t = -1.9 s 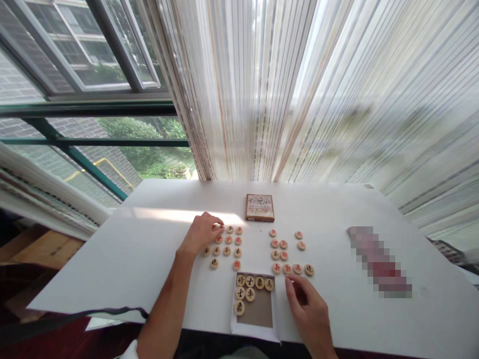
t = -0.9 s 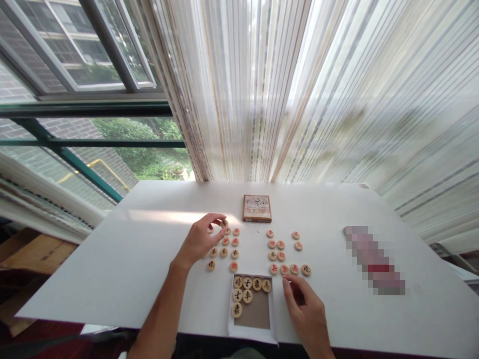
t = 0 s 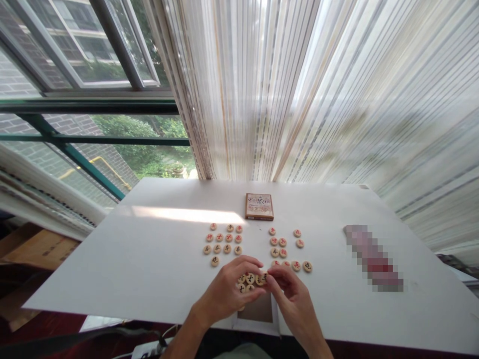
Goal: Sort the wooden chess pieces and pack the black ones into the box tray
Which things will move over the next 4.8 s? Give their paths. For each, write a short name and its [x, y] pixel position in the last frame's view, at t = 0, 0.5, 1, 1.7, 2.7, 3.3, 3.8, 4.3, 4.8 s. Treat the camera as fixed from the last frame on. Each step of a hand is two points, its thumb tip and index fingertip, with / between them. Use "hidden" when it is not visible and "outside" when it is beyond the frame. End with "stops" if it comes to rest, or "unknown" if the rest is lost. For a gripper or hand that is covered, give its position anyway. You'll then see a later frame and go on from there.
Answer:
round wooden chess piece with black horse character: [263, 275] [280, 272] [276, 280] [256, 293] [259, 298] [276, 288] [274, 289] [258, 300] [243, 313]
left hand: [263, 291]/[262, 279] [242, 339]/[241, 308] [247, 337]/[242, 316] [261, 301]/[261, 294] [260, 309]/[262, 294] [240, 301]/[244, 293] [242, 308]/[246, 293] [239, 303]/[243, 295] [234, 306]/[239, 306]
right hand: [269, 278]/[267, 274] [282, 279]/[280, 271] [277, 289]/[277, 275] [263, 310]/[258, 295] [265, 302]/[260, 293] [281, 292]/[275, 285] [279, 295]/[275, 289] [262, 299]/[256, 299] [246, 312]/[244, 317]

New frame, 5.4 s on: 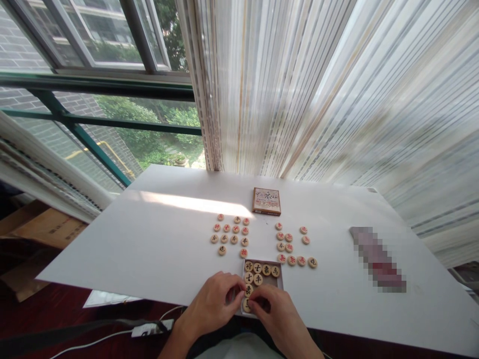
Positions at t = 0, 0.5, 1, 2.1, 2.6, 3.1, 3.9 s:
left hand: [241, 293]/[246, 294] [241, 294]/[247, 293] [246, 291]/[248, 286] [256, 284]/[258, 282] [257, 283]/[258, 282] [259, 278]/[259, 277] [268, 271]/[270, 268]
right hand: [252, 301]/[248, 305] [256, 298]/[250, 298] [278, 280]/[273, 278] [279, 277]/[275, 280] [278, 276]/[274, 280] [277, 273]/[274, 278] [284, 275]/[278, 276]

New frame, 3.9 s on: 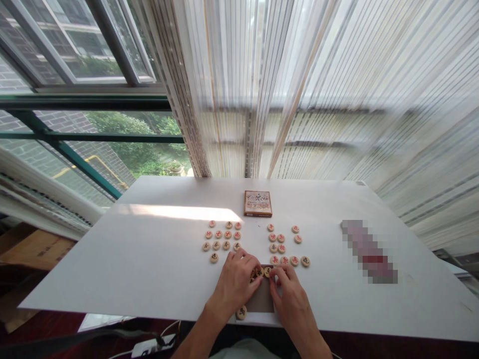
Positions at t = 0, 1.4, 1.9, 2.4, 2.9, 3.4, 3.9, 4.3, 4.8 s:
left hand: [260, 275]/[262, 272] [254, 269]/[256, 268] [232, 276]/[236, 272] [232, 281]/[235, 281] [231, 277]/[235, 279] [234, 261]/[236, 266] [241, 236]/[241, 236] [262, 222]/[265, 221] [312, 259]/[310, 253]
right hand: [276, 278]/[270, 279] [273, 279]/[271, 279] [270, 292]/[266, 297] [260, 300]/[251, 296] [295, 277]/[289, 270] [314, 273]/[310, 266] [317, 273]/[312, 269] [319, 272]/[316, 268] [329, 270]/[325, 266]

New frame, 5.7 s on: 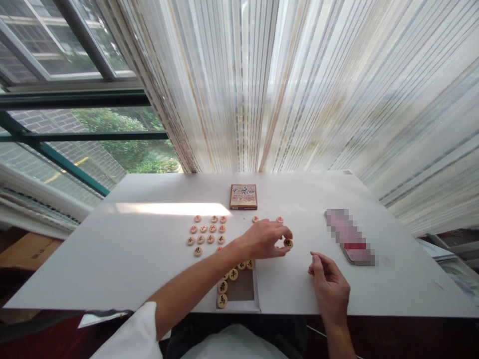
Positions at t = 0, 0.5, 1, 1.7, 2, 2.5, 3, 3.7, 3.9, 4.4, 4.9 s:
round wooden chess piece with black cannon character: [288, 243] [243, 238] [226, 240] [230, 247] [244, 256] [278, 245] [270, 258] [273, 254] [271, 259] [257, 261] [251, 267]
left hand: [288, 248]/[289, 241] [244, 246]/[248, 236] [226, 248]/[230, 233] [230, 255]/[235, 238] [245, 265]/[249, 248] [218, 270]/[223, 263] [214, 280]/[217, 274] stops
right hand: [314, 256]/[312, 254] [310, 255]/[309, 253] [307, 255]/[309, 252] [297, 255]/[298, 251] [252, 261]/[251, 251] [278, 249]/[278, 240] [267, 265]/[267, 252] [274, 260]/[272, 248] [272, 263]/[269, 254] [256, 270]/[257, 257] [248, 274]/[249, 260]

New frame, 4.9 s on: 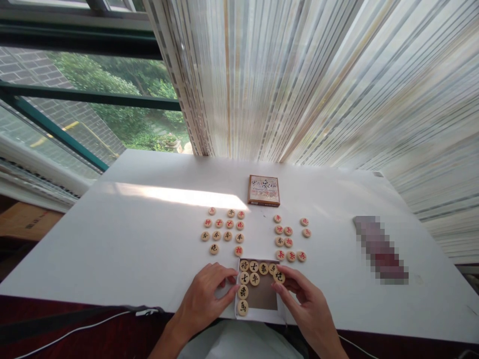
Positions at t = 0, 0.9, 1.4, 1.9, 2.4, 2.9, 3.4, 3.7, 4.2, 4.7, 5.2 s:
round wooden chess piece with black cannon character: [279, 276] [273, 283] [268, 293] [266, 283] [264, 283] stops
left hand: [235, 285]/[237, 278] [256, 294]/[259, 286] [265, 298]/[269, 287] [256, 284]/[261, 275] [258, 280]/[259, 281] [257, 281]/[258, 280] [255, 280]/[258, 279] [249, 289]/[257, 278] [244, 296]/[255, 283] [243, 289]/[252, 281] [235, 277]/[244, 270]
right hand: [278, 285]/[276, 268] [276, 289]/[272, 280] [271, 291]/[269, 292] [270, 286]/[267, 283] [270, 281]/[266, 283] [270, 285]/[266, 287] [269, 283]/[265, 286] [268, 284]/[266, 287] [269, 286]/[267, 292] [270, 285]/[267, 292] [274, 286]/[271, 287]

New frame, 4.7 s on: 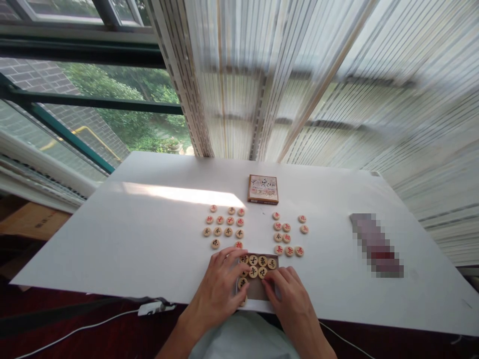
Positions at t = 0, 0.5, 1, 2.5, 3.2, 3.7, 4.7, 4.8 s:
round wooden chess piece with black cannon character: [216, 243] [216, 243] [216, 243] [262, 279] [264, 286] [260, 277] [280, 264] [285, 264]
left hand: [243, 281]/[251, 273] [235, 269]/[243, 262] [209, 250]/[212, 242] [262, 289]/[264, 276] [266, 296]/[269, 279] [259, 286]/[262, 265] [243, 271]/[247, 266] [242, 272]/[245, 268]
right hand: [268, 277]/[266, 284] [272, 277]/[269, 279] [297, 270]/[297, 268] [267, 280]/[263, 278] [274, 294]/[268, 284] [269, 285]/[262, 274] [281, 272]/[282, 260] [282, 273]/[285, 261]

